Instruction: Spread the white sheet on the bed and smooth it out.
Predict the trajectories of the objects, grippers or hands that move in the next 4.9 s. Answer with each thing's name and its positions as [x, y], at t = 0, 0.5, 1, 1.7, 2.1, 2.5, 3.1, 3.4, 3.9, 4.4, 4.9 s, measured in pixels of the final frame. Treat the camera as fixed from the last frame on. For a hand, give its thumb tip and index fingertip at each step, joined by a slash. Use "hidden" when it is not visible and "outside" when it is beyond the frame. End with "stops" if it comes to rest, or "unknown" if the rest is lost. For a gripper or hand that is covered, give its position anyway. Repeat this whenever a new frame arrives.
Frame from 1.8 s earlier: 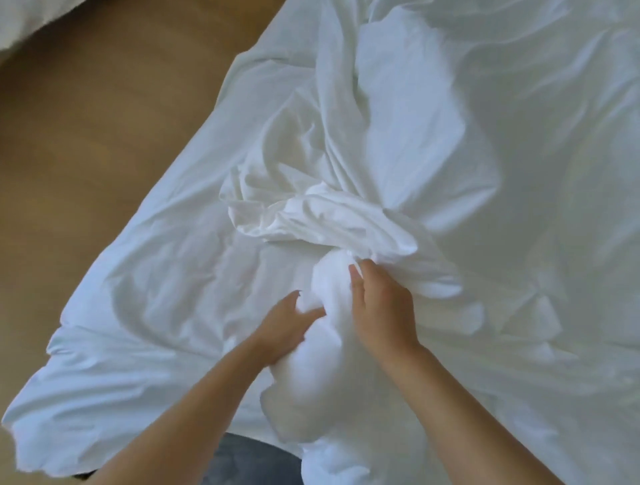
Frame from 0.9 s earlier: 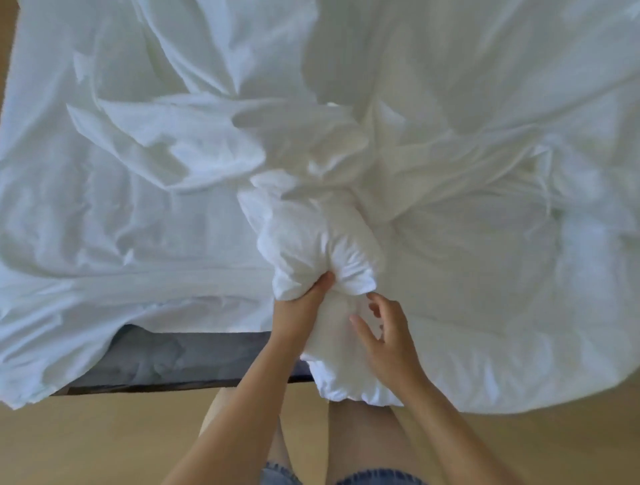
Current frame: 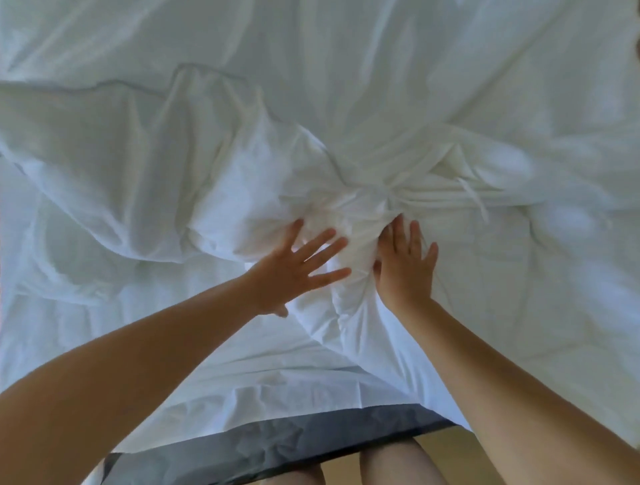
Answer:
white quilted duvet: [400, 280] [380, 262] [392, 142] [413, 53] [388, 51] [367, 32] outside outside outside stops
white duvet cover: [330, 90] [330, 90] [330, 90] [330, 90] [330, 90] [330, 90] [330, 90] [330, 90] [330, 90] [330, 90] [251, 105]
left hand: [278, 304]/[343, 257] [300, 237]/[327, 208] [355, 187]/[395, 162] [322, 33]/outside [311, 165]/[349, 117] [310, 84]/[311, 89] outside [184, 8]/outside outside [281, 123]/[263, 99] [237, 169]/[233, 169]
right hand: [379, 258]/[388, 219] [356, 352]/[351, 287] [428, 107]/[404, 106] [457, 79]/[455, 64] [397, 31]/outside [383, 71]/[407, 34] outside outside outside [302, 99]/[293, 69] [354, 121]/[359, 123]

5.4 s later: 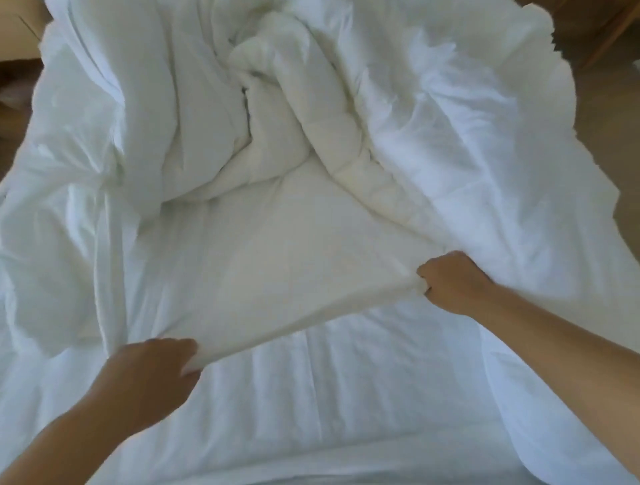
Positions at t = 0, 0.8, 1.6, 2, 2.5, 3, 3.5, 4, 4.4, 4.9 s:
white quilted duvet: [340, 115] [340, 115] [340, 115] [340, 115] [340, 115] [340, 115] [340, 115] [340, 115] [340, 115] [532, 258]
white duvet cover: [280, 260] [329, 316] stops
white bed sheet: [330, 400] [330, 400] [95, 477] outside outside outside outside outside outside outside
left hand: [201, 353]/[184, 365] [281, 422]/[280, 435] outside outside outside outside outside outside outside outside
right hand: [430, 281]/[430, 286] [564, 439]/[569, 450] outside outside outside outside outside outside outside outside

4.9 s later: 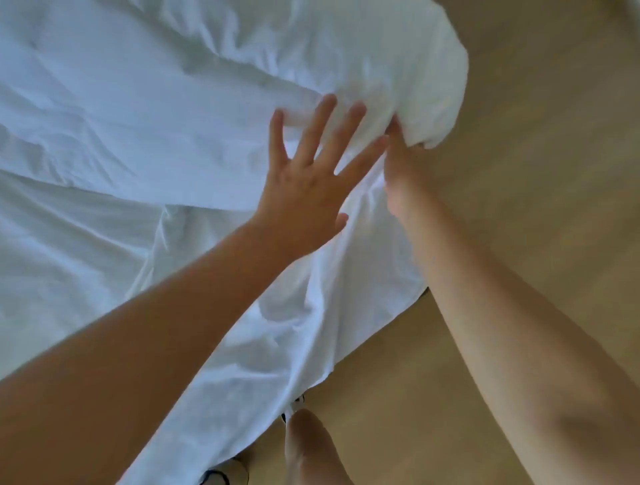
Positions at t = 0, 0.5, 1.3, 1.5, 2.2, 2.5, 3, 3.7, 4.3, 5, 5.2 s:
white quilted duvet: [260, 95] [204, 46] [203, 94] [203, 94] [203, 94] [203, 94] [203, 94] [203, 94] [203, 94] [162, 123] [181, 192]
white duvet cover: [70, 255] [70, 255] [70, 255] [70, 255] [70, 255] [70, 255] outside [10, 310] [14, 283] outside outside
white bed sheet: [290, 330] [302, 257] [300, 275] [283, 283] [252, 298] [257, 292] [176, 421] stops
left hand: [334, 214]/[368, 133] [303, 133]/[296, 72] [389, 274]/[374, 269] [369, 315]/[357, 286] [242, 436]/[252, 409] [248, 391]/[241, 372] [125, 331]/[120, 327] [42, 479]/outside [97, 397]/[77, 403] outside [15, 100]/outside
right hand: [383, 108]/[393, 113] [386, 195]/[433, 200] [423, 220]/[438, 238] [446, 250]/[443, 271] [337, 334]/[337, 350] [359, 347]/[358, 342] [165, 317]/[143, 285] [168, 374]/[160, 388] [263, 317]/[262, 331] [95, 47]/outside [99, 249]/[73, 234]

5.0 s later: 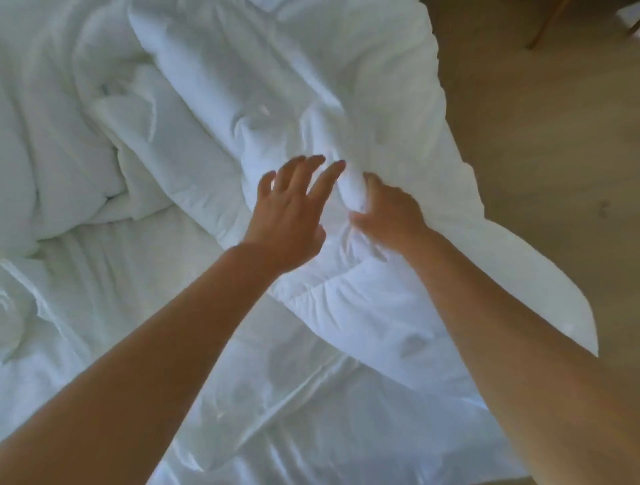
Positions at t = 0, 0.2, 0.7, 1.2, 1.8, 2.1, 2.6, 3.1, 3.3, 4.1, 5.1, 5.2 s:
white quilted duvet: [320, 210] [312, 265] [272, 265] [281, 309] [224, 305] [231, 317] [267, 404] stops
white duvet cover: [150, 290] [150, 290] [150, 290] [150, 290] [150, 290] [150, 290] [150, 290] [3, 232] [26, 243] outside [1, 290] outside
left hand: [315, 221]/[336, 154] [297, 229]/[339, 167] [186, 288]/[182, 292] [139, 289]/[186, 262] outside/[7, 482] outside [10, 421]/[10, 363] outside outside outside outside outside
right hand: [351, 212]/[368, 168] [309, 341]/[292, 318] [230, 286]/[278, 231] [149, 432]/[166, 435] [59, 245]/[192, 209] [35, 372]/[53, 358] outside outside outside outside outside outside

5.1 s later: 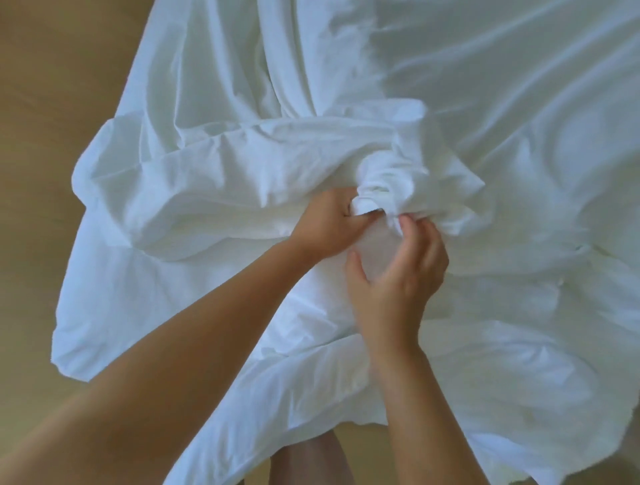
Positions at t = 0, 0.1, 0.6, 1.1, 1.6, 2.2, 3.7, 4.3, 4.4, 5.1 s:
white quilted duvet: [440, 365] [440, 365] [440, 365] [440, 365] [440, 365] [440, 365] [440, 365] [440, 365] [440, 365] [613, 453]
white duvet cover: [370, 160] [366, 162] [346, 266] [355, 266] [467, 266] [510, 280] [519, 287] [610, 315] [611, 304] [602, 292]
left hand: [376, 207]/[358, 226] [315, 262]/[285, 278] [231, 430]/[244, 420] [268, 467]/[259, 420] outside outside/[613, 480] outside outside outside [633, 330]/[605, 319]
right hand: [354, 252]/[398, 219] [351, 254]/[381, 209] outside [411, 431]/[410, 409] [608, 394]/[615, 380] [623, 483]/[633, 479] outside outside outside [632, 381]/[634, 364]

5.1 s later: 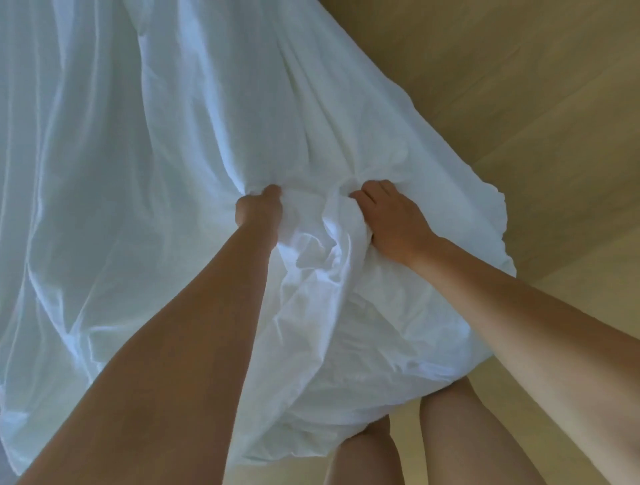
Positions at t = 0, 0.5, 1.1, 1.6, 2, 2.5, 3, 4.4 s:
white quilted duvet: [390, 340] [388, 314] [391, 335] [227, 270] [229, 265] [238, 252] [184, 251] [236, 280]
white duvet cover: [210, 200] [186, 192] [200, 192] [78, 180] [82, 209] [78, 191] [57, 164] [104, 47]
left hand: [276, 184]/[260, 201] [111, 89]/[144, 106] [278, 169]/[272, 181] outside/[1, 163] [54, 175]/[20, 168] [121, 141]/[111, 176] [188, 161]/[182, 133] [247, 142]/[244, 157]
right hand: [367, 215]/[356, 190] [402, 245]/[372, 208] [342, 241]/[333, 202] [200, 163]/[153, 131] [221, 217]/[187, 180] [203, 158]/[200, 166] [158, 128]/[167, 117] [282, 136]/[278, 134]

